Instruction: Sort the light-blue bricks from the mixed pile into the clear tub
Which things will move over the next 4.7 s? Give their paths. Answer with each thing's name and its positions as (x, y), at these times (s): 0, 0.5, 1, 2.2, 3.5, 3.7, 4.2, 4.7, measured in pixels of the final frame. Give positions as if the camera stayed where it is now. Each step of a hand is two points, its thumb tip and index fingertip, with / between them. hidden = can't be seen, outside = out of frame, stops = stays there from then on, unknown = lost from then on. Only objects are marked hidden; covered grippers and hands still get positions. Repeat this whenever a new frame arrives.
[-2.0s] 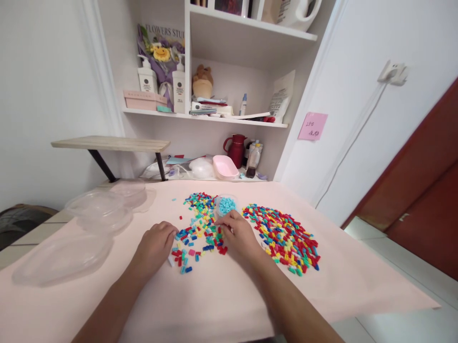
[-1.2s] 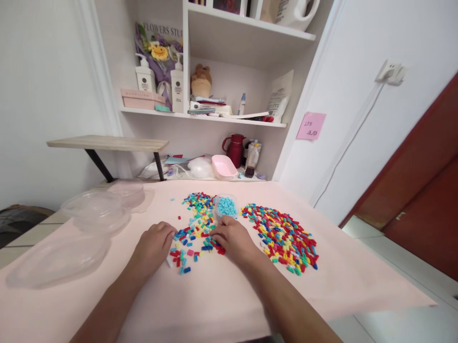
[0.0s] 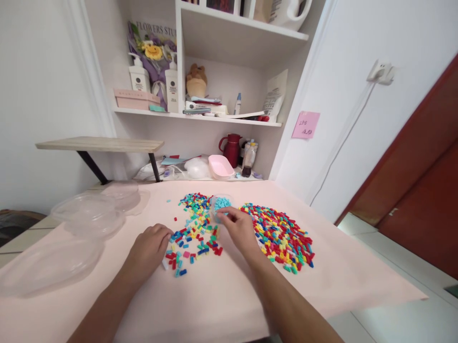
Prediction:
right hand: (218, 215)/(216, 216) (221, 213)/(214, 214) (183, 282)/(172, 279) (204, 257)/(199, 250) (235, 201)/(232, 199) (230, 205)/(226, 206) (207, 261)/(206, 261) (213, 270)/(205, 263)

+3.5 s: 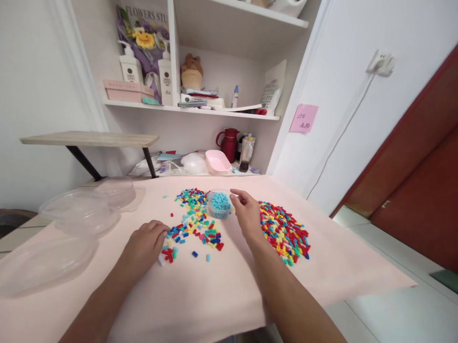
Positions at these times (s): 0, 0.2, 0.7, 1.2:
right hand: (232, 196)/(229, 194) (227, 200)/(223, 201) (204, 256)/(203, 257) (209, 265)/(202, 258)

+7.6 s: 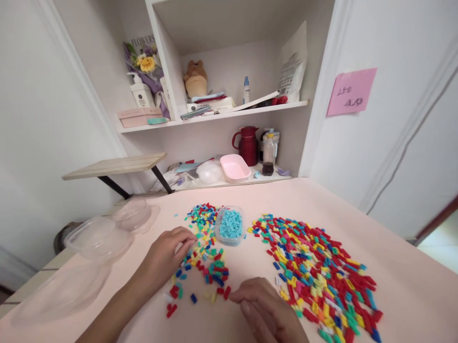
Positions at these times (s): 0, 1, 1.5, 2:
left hand: (193, 242)/(197, 246) (171, 291)/(178, 289) (172, 293)/(176, 296) (180, 287)/(185, 290)
right hand: (245, 301)/(230, 301) (241, 306)/(229, 312) (238, 314)/(225, 318) (235, 313)/(225, 321)

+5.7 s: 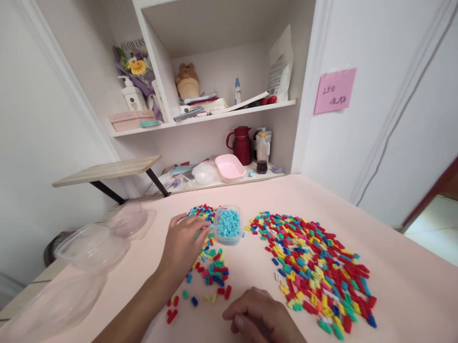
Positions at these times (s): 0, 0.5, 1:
left hand: (207, 227)/(211, 228) (182, 239)/(193, 238) (166, 297)/(183, 286)

